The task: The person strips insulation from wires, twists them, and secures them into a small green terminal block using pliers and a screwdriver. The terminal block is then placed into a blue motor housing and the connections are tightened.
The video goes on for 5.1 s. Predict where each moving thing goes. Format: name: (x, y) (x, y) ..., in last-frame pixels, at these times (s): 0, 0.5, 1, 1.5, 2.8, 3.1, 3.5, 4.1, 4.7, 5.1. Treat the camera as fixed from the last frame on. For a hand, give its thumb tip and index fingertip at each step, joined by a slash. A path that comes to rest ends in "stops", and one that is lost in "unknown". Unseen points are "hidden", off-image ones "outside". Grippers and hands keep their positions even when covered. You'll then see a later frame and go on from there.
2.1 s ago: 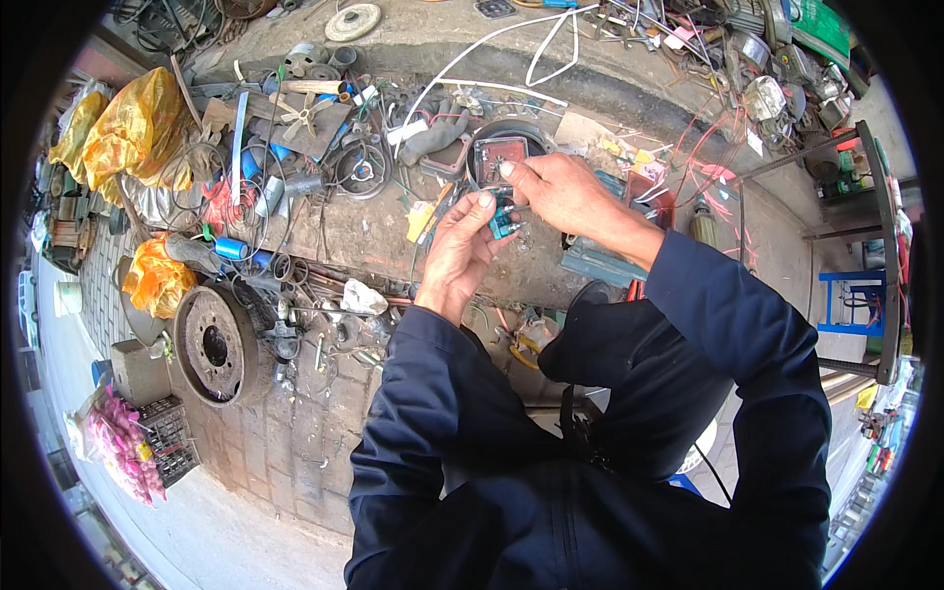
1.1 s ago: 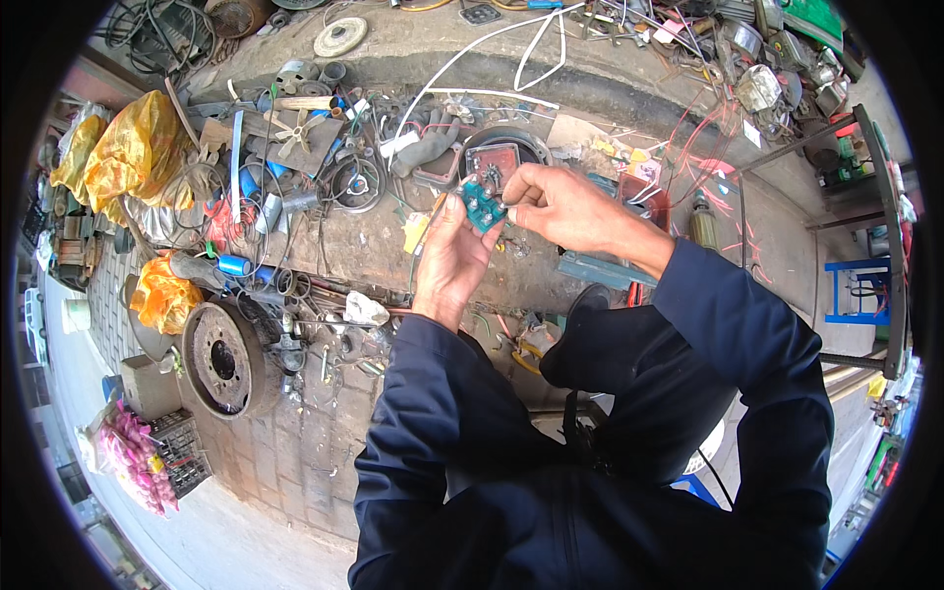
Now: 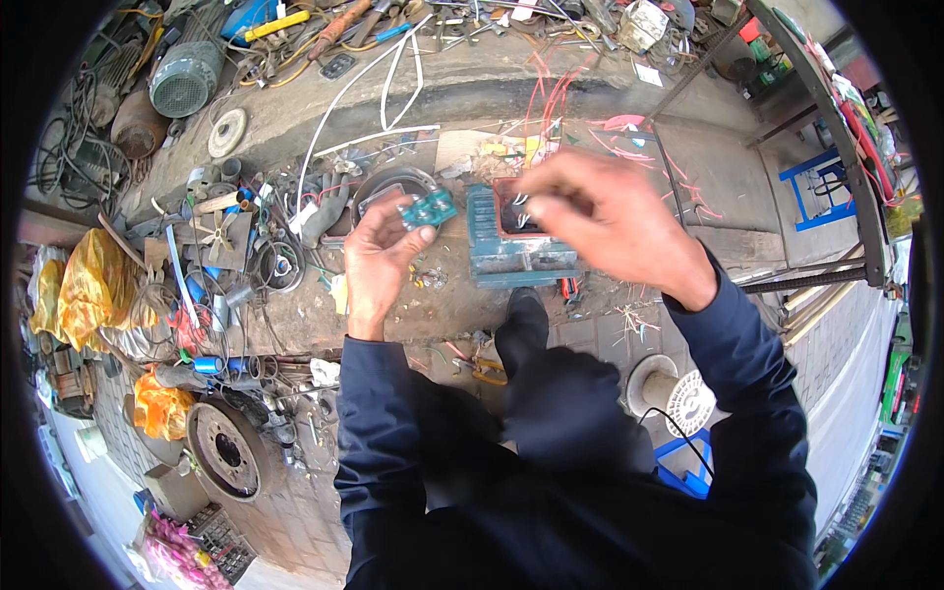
small green terminal block: (428, 211) (509, 199) (528, 203) (530, 211) stops
left hand: (437, 234)/(418, 199) (504, 220)/(497, 193) (515, 227)/(515, 194) (513, 230)/(516, 200) (509, 225)/(512, 203) (514, 227)/(516, 203) (512, 218)/(517, 191) (421, 190)/(422, 177) (446, 193)/(443, 186) (493, 226)/(496, 199)
right hand: (546, 217)/(539, 198) (560, 208)/(549, 199) (553, 219)/(553, 196) (550, 223)/(541, 201) (548, 222)/(538, 190) (583, 214)/(589, 200) (584, 289)/(606, 297) (580, 343)/(589, 350) (589, 215)/(594, 213) (563, 224)/(567, 223)

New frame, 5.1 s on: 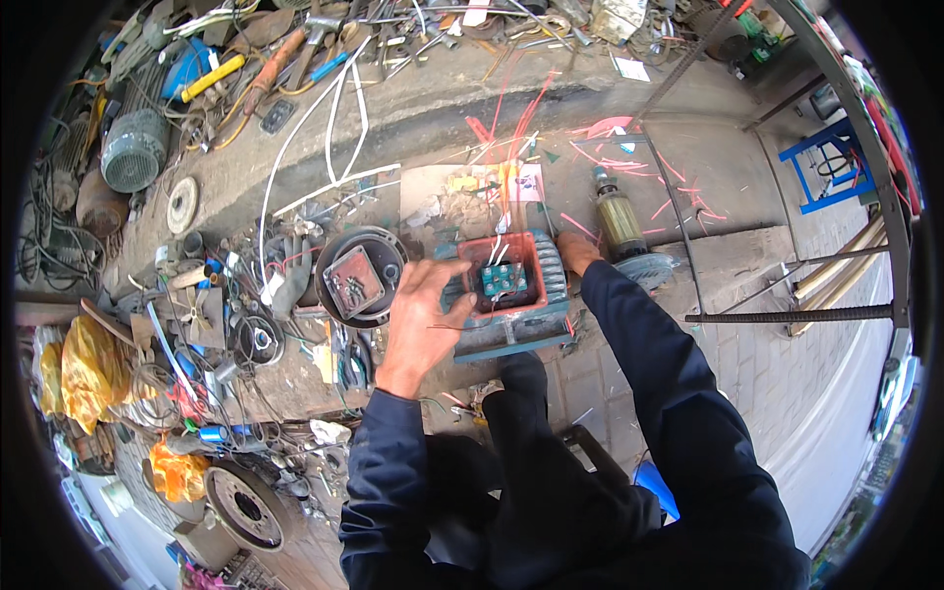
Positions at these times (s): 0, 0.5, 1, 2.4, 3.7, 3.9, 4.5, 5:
small green terminal block: (503, 279) (503, 279) (504, 276) (504, 277) (505, 259) (505, 258) (503, 262) (505, 268)
orange and black screwdriver: hidden (643, 167) (583, 232) (535, 217) (517, 274) (518, 277) (518, 283) hidden
left hand: (465, 298)/(464, 267) (483, 297)/(484, 262) (483, 293)/(487, 264) (482, 288)/(489, 263) (485, 261)/(481, 241) (483, 261)/(480, 241) (482, 263)/(480, 242) (485, 271)/(485, 255)
right hand: (552, 255)/(556, 251) (661, 185)/(672, 158) (610, 222)/(612, 176) (534, 209)/(552, 170) (534, 145)/(549, 161) (535, 157)/(547, 171) (546, 164)/(553, 174) unknown

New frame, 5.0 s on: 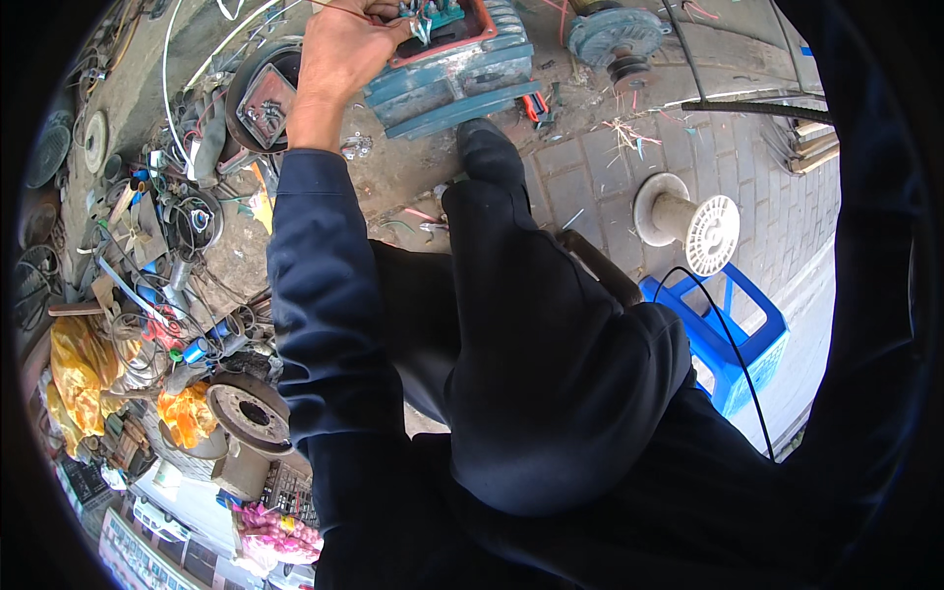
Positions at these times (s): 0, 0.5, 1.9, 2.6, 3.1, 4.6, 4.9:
left hand: (411, 27)/(407, 9) (410, 29)/(407, 6) (409, 45)/(406, 15) stops

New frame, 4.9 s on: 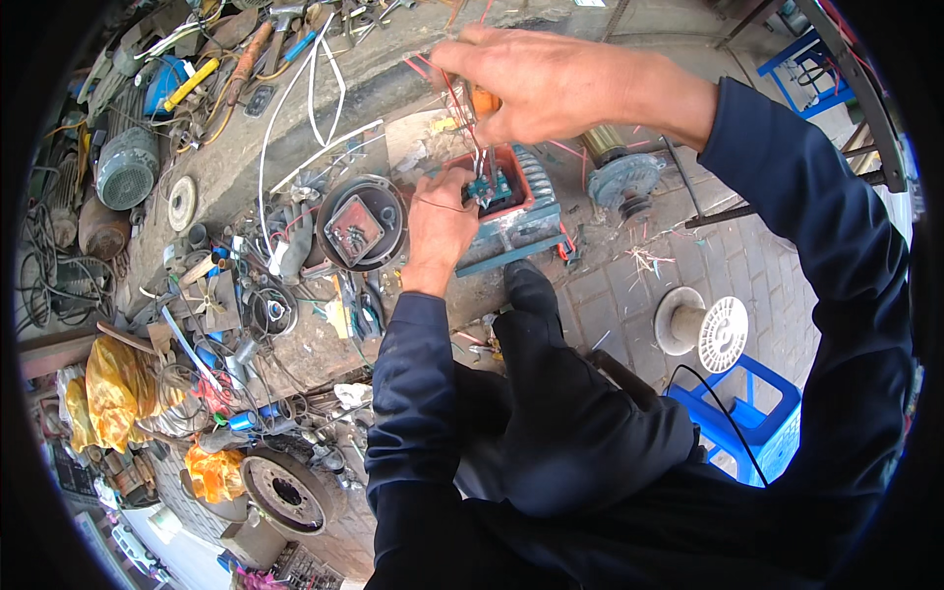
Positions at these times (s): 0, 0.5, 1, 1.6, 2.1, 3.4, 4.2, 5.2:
right hand: (468, 115)/(446, 68) (491, 112)/(480, 67) (456, 117)/(442, 73) (483, 113)/(468, 72) (482, 108)/(471, 68) (467, 105)/(460, 67) (469, 101)/(449, 59) (482, 106)/(458, 68)

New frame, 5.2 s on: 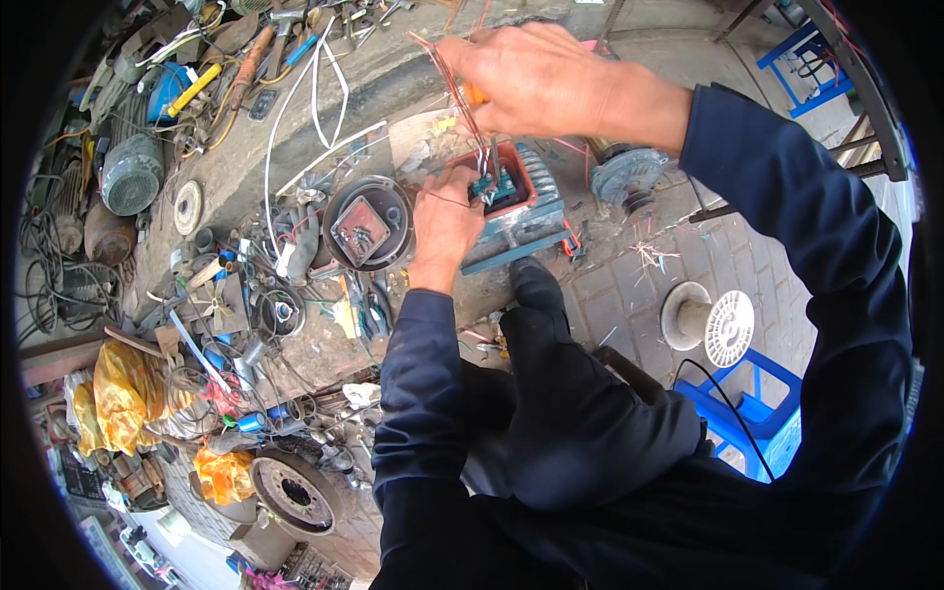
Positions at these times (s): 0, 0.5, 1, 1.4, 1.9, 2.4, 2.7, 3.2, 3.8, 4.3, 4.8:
right hand: (483, 105)/(458, 68) (478, 91)/(451, 67) (474, 94)/(456, 70) (474, 95)/(450, 71) (479, 112)/(451, 86) (491, 98)/(465, 78) (498, 101)/(467, 78) (449, 115)/(439, 75) (447, 105)/(437, 60) (465, 109)/(457, 66) (444, 115)/(445, 68)

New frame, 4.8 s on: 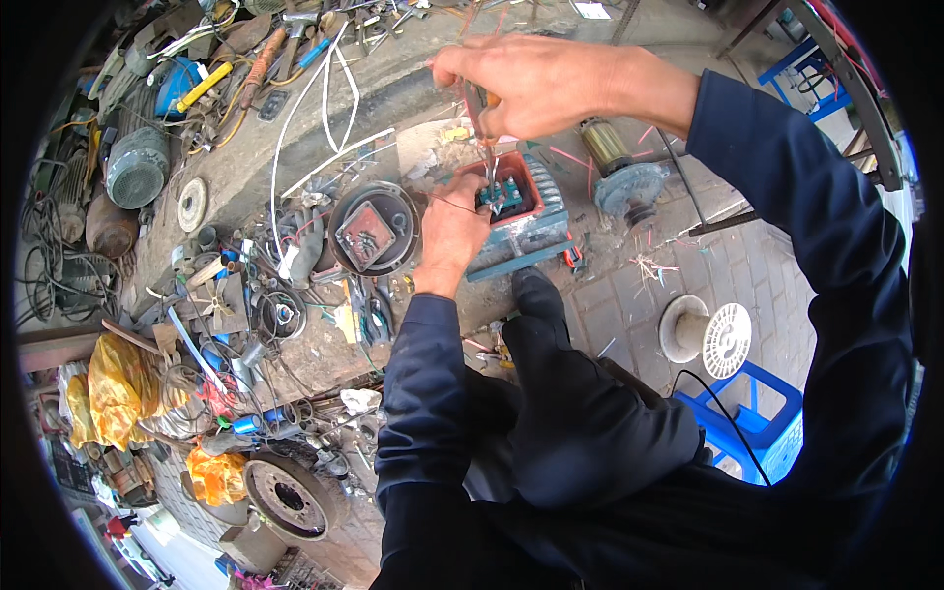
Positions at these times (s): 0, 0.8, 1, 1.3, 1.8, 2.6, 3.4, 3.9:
bunch of copper wires with white sleeves: (494, 209) (508, 218) (511, 220) (515, 217) (515, 217) hidden hidden hidden
left hand: (482, 205)/(481, 187) (509, 235)/(516, 201) (561, 273)/(577, 252) (569, 270)/(582, 252) (570, 264)/(583, 243) (565, 260)/(577, 244) (537, 238)/(551, 217) (484, 228)/(492, 192)
right hand: (459, 122)/(460, 76) (477, 110)/(474, 65) (460, 121)/(463, 77) (455, 120)/(465, 74) (468, 116)/(478, 71) (480, 126)/(459, 81) (467, 130)/(473, 72) (479, 116)/(481, 71)

